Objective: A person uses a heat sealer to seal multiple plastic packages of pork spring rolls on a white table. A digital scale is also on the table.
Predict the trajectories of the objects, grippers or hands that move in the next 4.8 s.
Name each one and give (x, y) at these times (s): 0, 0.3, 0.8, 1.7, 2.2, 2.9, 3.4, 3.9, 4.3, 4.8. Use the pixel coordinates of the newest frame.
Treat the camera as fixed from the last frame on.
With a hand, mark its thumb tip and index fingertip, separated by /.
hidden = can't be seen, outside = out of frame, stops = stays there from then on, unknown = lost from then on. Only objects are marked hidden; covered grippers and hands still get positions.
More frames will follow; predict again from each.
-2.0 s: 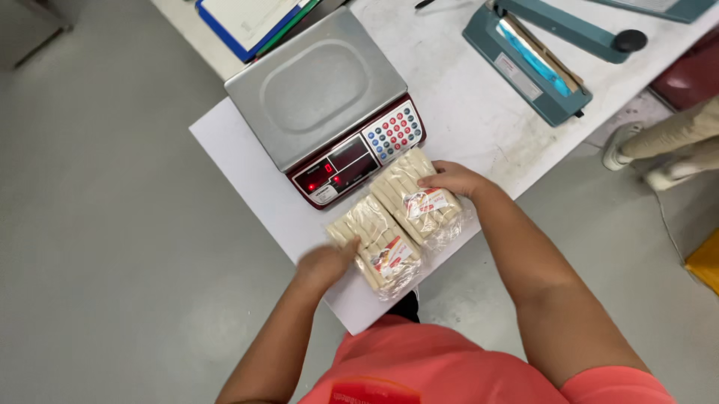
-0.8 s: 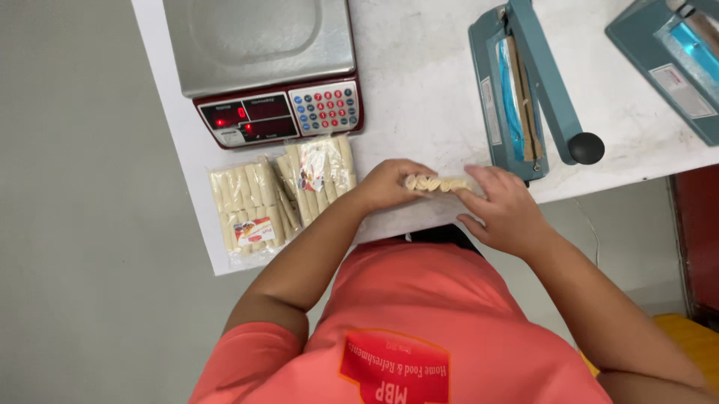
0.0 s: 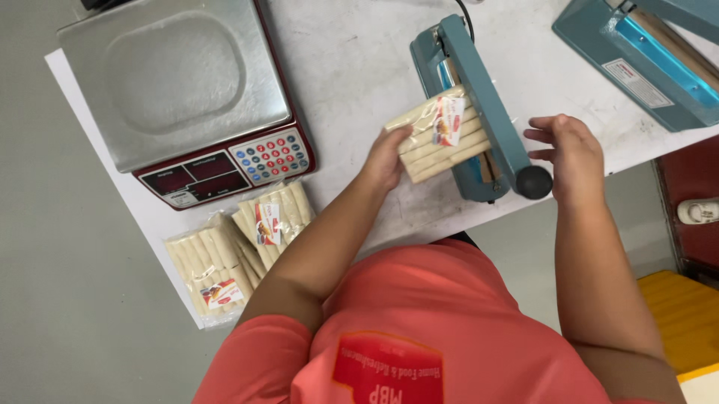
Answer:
plastic pack of spring rolls: (438, 135) (426, 142) (428, 144) (426, 147) (428, 149) (429, 150) (429, 146) (427, 147) (427, 148) (431, 141)
left hand: (413, 135)/(417, 125) (400, 142)/(400, 134) (399, 142)/(401, 135) (397, 146)/(400, 139) (398, 149)/(404, 141) (392, 158)/(409, 144) (399, 157)/(415, 145) (399, 157)/(415, 145) (400, 157)/(415, 144) (405, 151)/(420, 142)
right hand: (562, 126)/(540, 129) (493, 171)/(497, 147) (501, 169)/(499, 146) (494, 170)/(493, 150) (496, 172)/(499, 156) (516, 166)/(518, 139) (514, 163)/(513, 139) (492, 171)/(495, 151) (492, 172)/(495, 152) (515, 157)/(518, 132)

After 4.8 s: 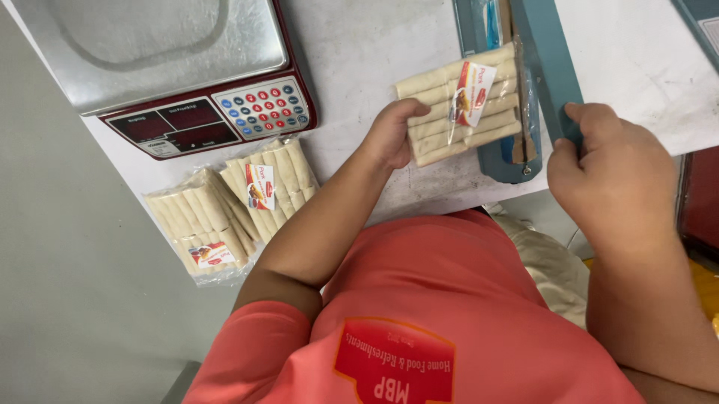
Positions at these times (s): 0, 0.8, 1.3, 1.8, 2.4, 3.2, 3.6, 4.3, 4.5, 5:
plastic pack of spring rolls: (461, 104) (400, 207) (399, 213) (387, 42) stops
plastic pack of spring rolls: (272, 184) (272, 184) (272, 184) (273, 185) (411, 201) (410, 194) (478, 170) (462, 110) stops
left hand: (430, 118)/(448, 106) (344, 207)/(378, 185) (343, 220)/(378, 192) (304, 210)/(308, 216) (395, 212)/(403, 190) (408, 217)/(407, 189) (447, 167)/(436, 160) (433, 96)/(432, 85) (431, 95)/(430, 85) (429, 95)/(425, 87)
right hand: (570, 151)/(579, 116) (475, 225)/(472, 213) (431, 239)/(431, 185) (428, 96)/(450, 76) (436, 237)/(441, 198) (439, 235)/(449, 225) (547, 212)/(547, 218) (540, 162)/(550, 128) (585, 154)/(586, 112) (549, 157)/(557, 125)

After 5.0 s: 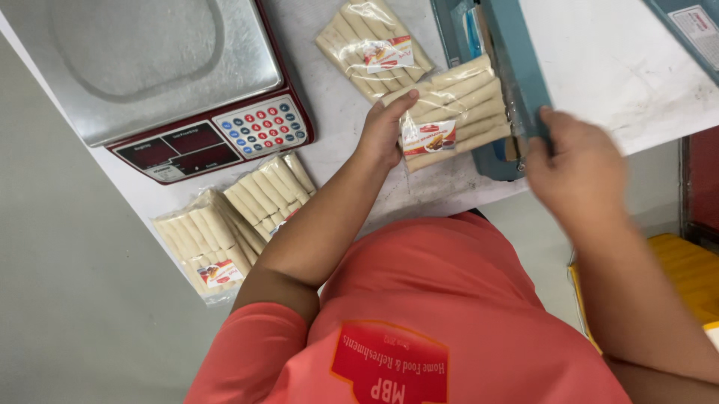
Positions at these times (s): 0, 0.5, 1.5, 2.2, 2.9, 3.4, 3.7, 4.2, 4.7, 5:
plastic pack of spring rolls: (451, 114) (449, 115) (451, 119) (471, 113) (416, 190) (422, 100) (368, 51) stops
plastic pack of spring rolls: (271, 196) (271, 196) (271, 196) (271, 196) (271, 196) (271, 196) (273, 197) (414, 213) (418, 205) (411, 202)
left hand: (418, 99)/(415, 91) (418, 101)/(415, 91) (410, 142)/(439, 124) (437, 134)/(464, 119) (350, 193)/(398, 172) (314, 234)/(328, 223) (316, 227)/(322, 226) (397, 230)/(403, 208) (396, 225)/(393, 218) (388, 223)/(384, 144)
right hand: (539, 148)/(544, 116) (525, 144)/(532, 118) (521, 149)/(534, 123) (555, 146)/(565, 115) (501, 209)/(502, 200) (430, 110)/(451, 80) (417, 107)/(427, 88) (430, 231)/(433, 200) (450, 231)/(454, 223) (445, 238)/(452, 226)

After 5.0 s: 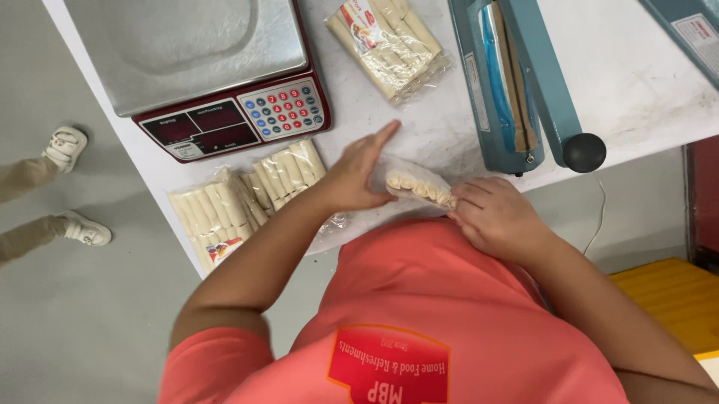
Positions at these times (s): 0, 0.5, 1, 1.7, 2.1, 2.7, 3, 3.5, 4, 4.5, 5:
plastic pack of spring rolls: (419, 187) (490, 109) (460, 109) (459, 110) (461, 108) (466, 109) (476, 106) (431, 173) (402, 56) (383, 41) (383, 41)
plastic pack of spring rolls: (292, 176) (292, 176) (292, 176) (292, 176) (292, 176) (292, 176) (292, 176) (292, 176) (292, 183) (404, 211) (420, 187)
teal heat sealer with black knob: (517, 72) (517, 72) (505, 63) (506, 72) (506, 72) (518, 78) (519, 73) (510, 66) stops
left hand: (396, 207)/(396, 128) (464, 95)/(468, 95) (424, 94)/(423, 93) (422, 95)/(418, 95) (413, 101)/(450, 99) (412, 108)/(462, 102) (433, 112)/(476, 102) (366, 164)/(395, 156) (305, 224)/(335, 194) (385, 222)/(391, 199) (420, 201)/(426, 178)
right hand: (451, 224)/(458, 215) (587, 130)/(580, 128) (529, 139)/(536, 117) (528, 140)/(535, 120) (528, 141)/(533, 125) (555, 141)/(562, 118) (559, 138)/(563, 116) (554, 178)/(533, 161) (420, 67)/(435, 42) (428, 241)/(420, 185) (453, 216)/(455, 198)

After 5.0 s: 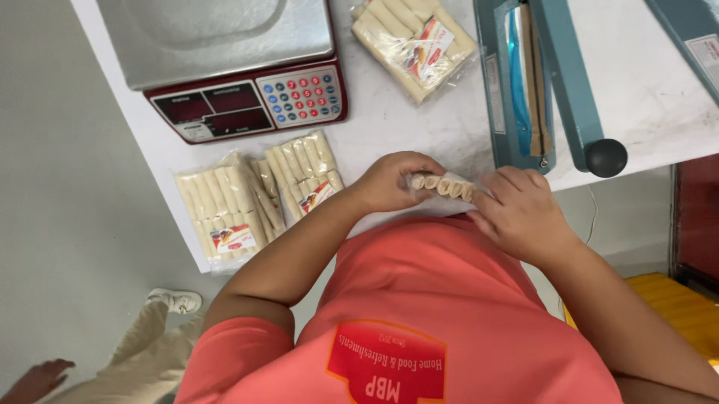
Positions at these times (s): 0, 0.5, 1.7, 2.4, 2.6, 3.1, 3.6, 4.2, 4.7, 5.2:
plastic pack of spring rolls: (443, 187) (451, 183) (522, 125) (480, 114) (483, 113) (479, 115) (483, 115) (489, 116) (444, 168) (425, 200)
teal heat sealer with black knob: (537, 74) (537, 74) (537, 74) (528, 68) (545, 61) (522, 77) (525, 79) (546, 72) (531, 74) (531, 74)
left hand: (437, 202)/(445, 180) (427, 212)/(445, 205) (500, 108)/(486, 107) (443, 103)/(436, 100) (444, 102)/(446, 97) (444, 98)/(439, 102) (437, 109)/(473, 104) (449, 112)/(491, 124) (379, 155)/(448, 147) (356, 172)/(416, 173)
right hand: (469, 219)/(472, 201) (474, 209)/(472, 196) (612, 158)/(608, 155) (557, 145)/(562, 119) (600, 129)/(592, 98) (544, 146)/(549, 127) (543, 151)/(549, 134) (597, 139)/(590, 110) (594, 161)/(579, 148) (476, 239)/(464, 178)

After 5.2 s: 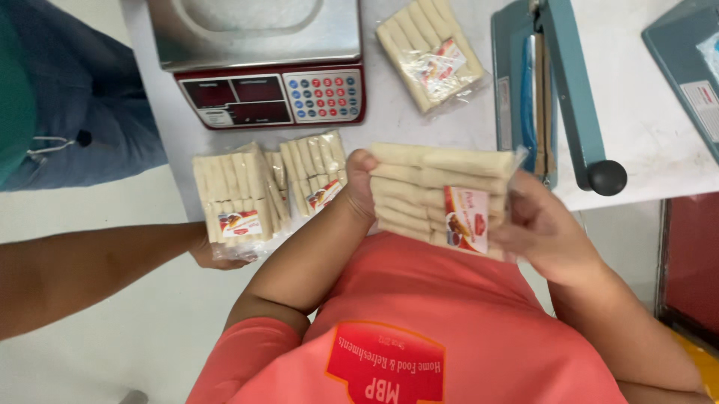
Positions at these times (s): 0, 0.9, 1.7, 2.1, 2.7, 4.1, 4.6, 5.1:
plastic pack of spring rolls: (440, 200) (439, 36) stops
plastic pack of spring rolls: (315, 172) (315, 172) (315, 170) (334, 169) (341, 169) (439, 188) (443, 184) (436, 173)
left hand: (374, 169)/(433, 175) (347, 193)/(358, 185) (346, 191)/(355, 188) (356, 182)/(367, 171) (378, 183)/(388, 175) (420, 195)/(428, 176) (423, 195)/(420, 192) (428, 197)/(421, 121)
right hand: (489, 238)/(481, 181) (489, 120)/(490, 121) (459, 193)/(458, 194) (460, 191)/(459, 193) (461, 190)/(460, 193) (446, 209)/(448, 185) (465, 207)/(451, 197) (469, 211)/(471, 203)

